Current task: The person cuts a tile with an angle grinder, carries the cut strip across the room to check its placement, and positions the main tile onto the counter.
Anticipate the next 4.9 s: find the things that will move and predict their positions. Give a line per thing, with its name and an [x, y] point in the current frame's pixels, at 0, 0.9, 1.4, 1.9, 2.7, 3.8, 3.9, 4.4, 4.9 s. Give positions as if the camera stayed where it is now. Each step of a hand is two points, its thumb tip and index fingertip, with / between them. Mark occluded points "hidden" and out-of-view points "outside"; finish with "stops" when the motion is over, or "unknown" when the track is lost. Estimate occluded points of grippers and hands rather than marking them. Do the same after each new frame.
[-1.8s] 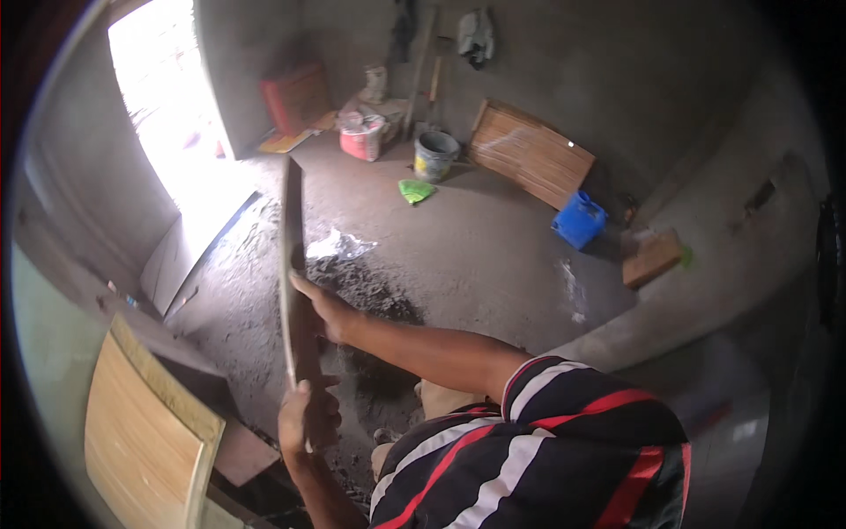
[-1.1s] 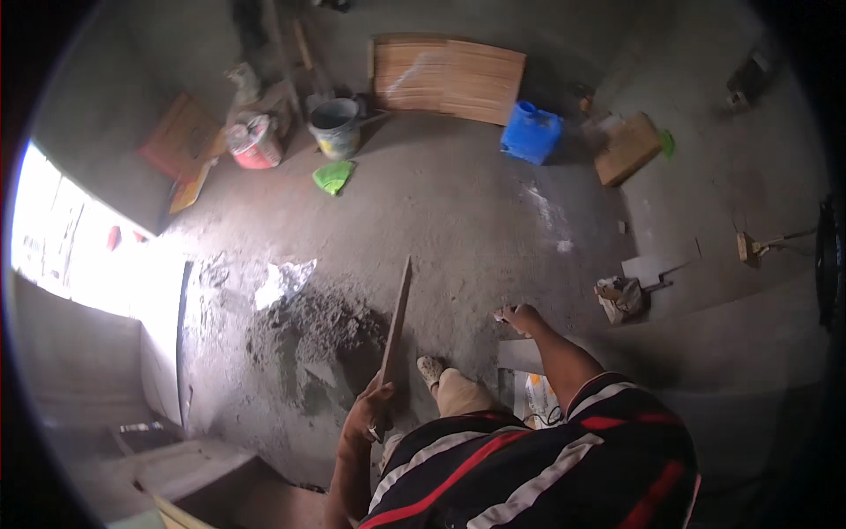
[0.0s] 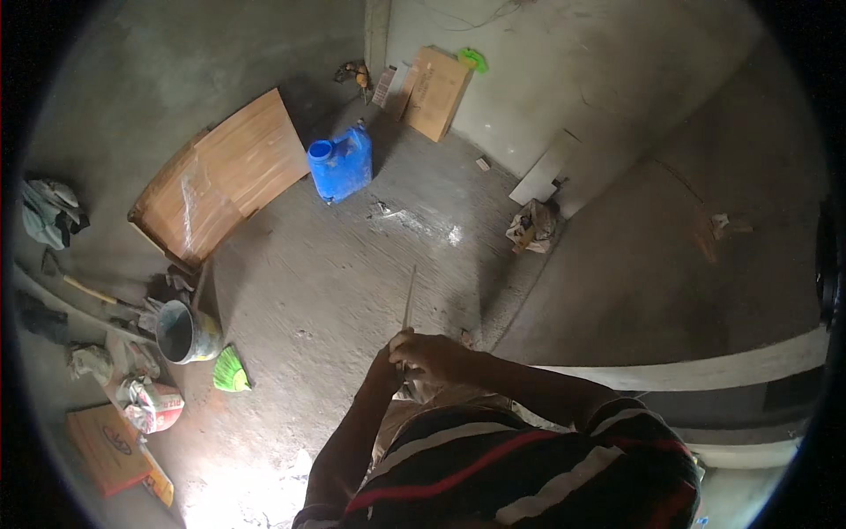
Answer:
wide cut tile strip: [407, 324] [400, 176] [405, 106] [394, 68] [409, 76] [413, 85] [410, 82] hidden hidden
left hand: [419, 358]/[415, 337] [405, 171]/[406, 183] [297, 167]/[303, 176] [253, 205]/[255, 214] [312, 180]/[313, 194] [341, 166]/[340, 185] [345, 170]/[345, 188] [360, 239]/[364, 255] [437, 270]/[449, 275]
right hand: [405, 379]/[389, 357] [412, 170]/[406, 168] [421, 90]/[426, 90] [411, 54]/[416, 54] [423, 61]/[426, 59] [432, 60]/[433, 55] [424, 61]/[430, 57] [366, 107]/[372, 106] [255, 177]/[257, 178]

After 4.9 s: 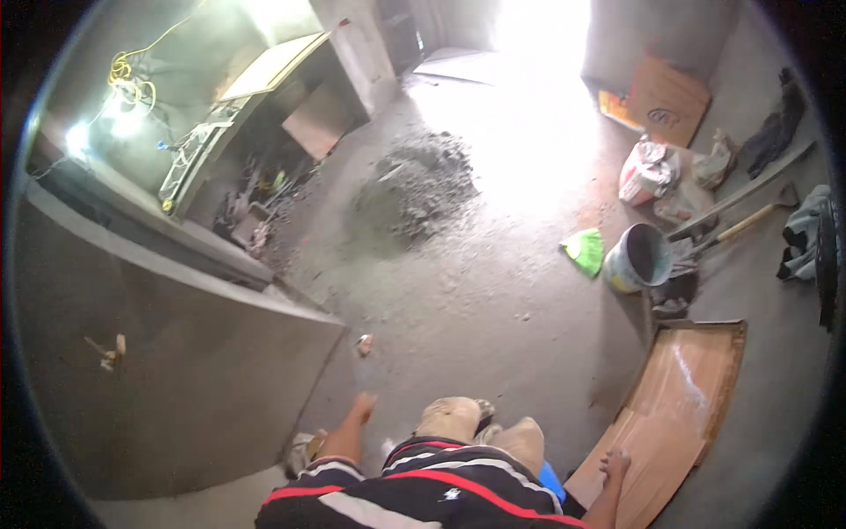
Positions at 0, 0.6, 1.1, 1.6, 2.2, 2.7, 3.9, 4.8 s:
left hand: [380, 400]/[370, 398] [417, 363]/[407, 354] [424, 411]/[421, 405] [317, 262]/[316, 264] [325, 286]/[325, 287] [290, 258]/[292, 259] [227, 131]/[229, 137] [220, 134]/[222, 139]
right hand: [612, 449]/[610, 449] [624, 350]/[624, 352] [568, 252]/[569, 254] [490, 210]/[499, 213] [416, 176]/[417, 176] [378, 153]/[379, 153] [251, 77]/[252, 81] [248, 86]/[250, 84]

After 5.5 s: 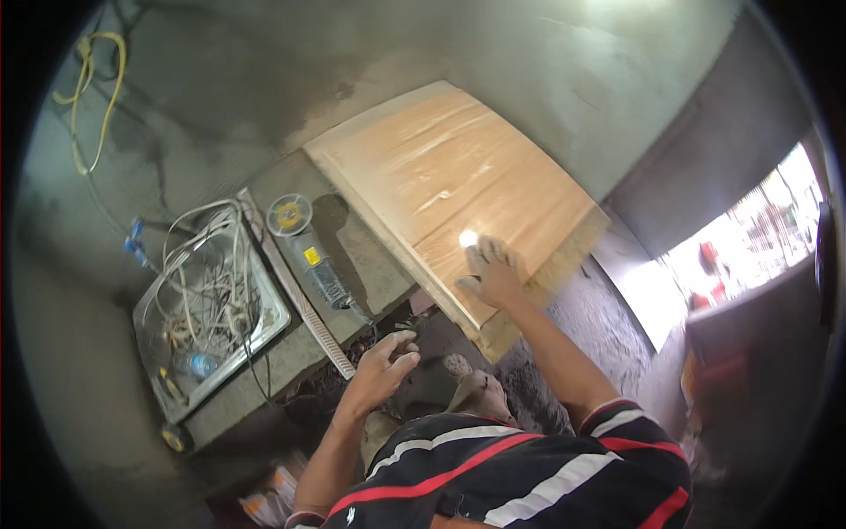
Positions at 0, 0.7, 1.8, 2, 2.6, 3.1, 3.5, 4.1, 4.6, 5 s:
white extension socket with cord: [238, 319] [238, 319] [238, 319] [238, 319] [238, 319] [232, 330] [216, 330] [189, 319] [118, 259] [115, 234]
left hand: [411, 359]/[407, 339] [339, 262]/[298, 266] [343, 267]/[310, 263] [347, 271]/[309, 267] [254, 334]/[249, 333] [220, 314]/[227, 322] [206, 321]/[221, 316] [187, 302]/[198, 311] [111, 236]/[128, 245] [104, 213]/[119, 226]
right hand: [463, 283]/[474, 249] [490, 264]/[492, 236] [398, 280]/[397, 271] [382, 269]/[378, 260] [285, 290]/[291, 290] [247, 325]/[253, 321] [229, 331]/[238, 331] [247, 331]/[255, 323] [275, 355]/[281, 341] [276, 361]/[287, 349]

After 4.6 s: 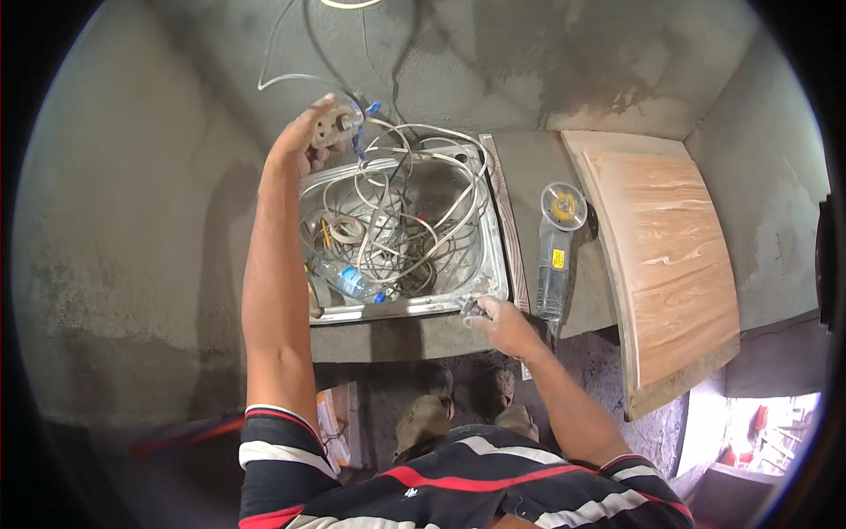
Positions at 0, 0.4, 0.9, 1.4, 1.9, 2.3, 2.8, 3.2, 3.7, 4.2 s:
narrow cut tile strip: [512, 245] [512, 245] [512, 245] [512, 245] [519, 256] [521, 271] [551, 313] [595, 412] outside outside
angle grinder: [556, 257] [556, 257] [554, 254] [543, 253] [586, 275] [643, 362] [657, 508] outside outside hidden
white extension socket with cord: [333, 127] [325, 96] [324, 121] [324, 121] [324, 121] hidden hidden hidden hidden hidden
left hand: [333, 96]/[347, 118] [313, 67]/[328, 90] [302, 134]/[322, 158] [473, 306]/[469, 305] [533, 312]/[512, 294] [524, 308]/[527, 302] [556, 356]/[563, 339] [615, 419]/[622, 399] outside outside
right hand: [468, 323]/[474, 309] [471, 332]/[481, 323] [554, 264]/[569, 261] [528, 269]/[564, 256] [580, 294]/[583, 275] [629, 387]/[636, 350] [634, 527]/[652, 495] outside outside outside

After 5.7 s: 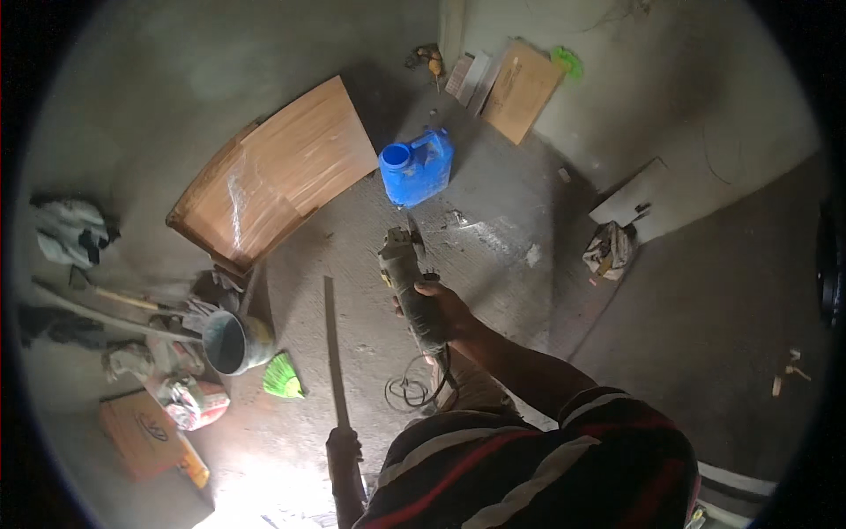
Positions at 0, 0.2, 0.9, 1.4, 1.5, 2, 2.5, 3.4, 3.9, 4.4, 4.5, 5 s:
narrow cut tile strip: [337, 377] [356, 335] [432, 230] [435, 214] [415, 229] [377, 254] [354, 238] [404, 359] [381, 392] [402, 356] [403, 348] [401, 338]
angle grinder: [412, 288] [440, 235] [564, 222] [579, 200] [568, 194] [525, 179] [525, 148] [395, 163] [290, 200] [265, 234] [266, 239] [279, 246]
left hand: [351, 430]/[352, 433] [355, 388]/[354, 389] [410, 253]/[406, 259] [416, 235]/[412, 238] [401, 256]/[398, 259] [375, 267]/[380, 276] [355, 242]/[363, 250] [406, 356]/[416, 355] [389, 390]/[399, 390] [404, 353]/[419, 348] [406, 338]/[423, 334] [397, 323]/[413, 316]
right hand: [419, 284]/[399, 287] [440, 241]/[422, 248] [569, 228]/[550, 228] [587, 197]/[572, 201] [576, 192]/[560, 197] [532, 181]/[522, 191] [534, 150]/[523, 157] [405, 165]/[407, 174] [310, 200]/[300, 190] [280, 231]/[278, 226] [279, 235]/[277, 231] [292, 245]/[289, 239]

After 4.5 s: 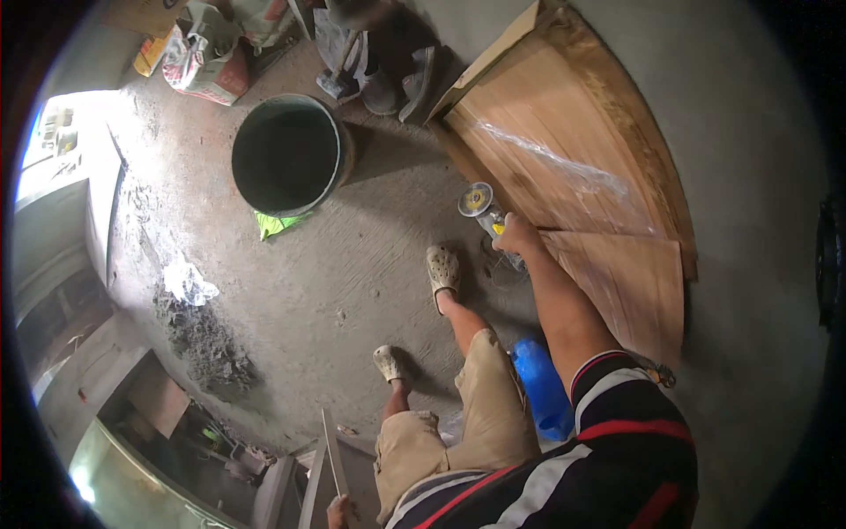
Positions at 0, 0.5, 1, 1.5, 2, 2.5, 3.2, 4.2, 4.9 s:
narrow cut tile strip: [336, 469] [344, 471] [337, 458] [303, 430] [223, 418] [162, 402] [92, 316] [57, 199] [54, 193]
angle grinder: [494, 226] [487, 198] [500, 211] [503, 210] [503, 210] hidden hidden hidden hidden
left hand: [343, 492]/[349, 495] [353, 497]/[361, 503] [345, 492]/[349, 497] [316, 465]/[322, 469] [235, 440]/[245, 436] [172, 414]/[177, 410] [97, 331]/[97, 317] [66, 188]/[72, 189] [51, 182]/[60, 187]
right hand: [499, 245]/[509, 226] [487, 218]/[499, 203] [497, 222]/[512, 212] [505, 287]/[515, 285] [476, 283]/[485, 282] [282, 356]/[300, 328] [130, 217]/[142, 198] [43, 192]/[49, 186] [54, 167]/[57, 161]

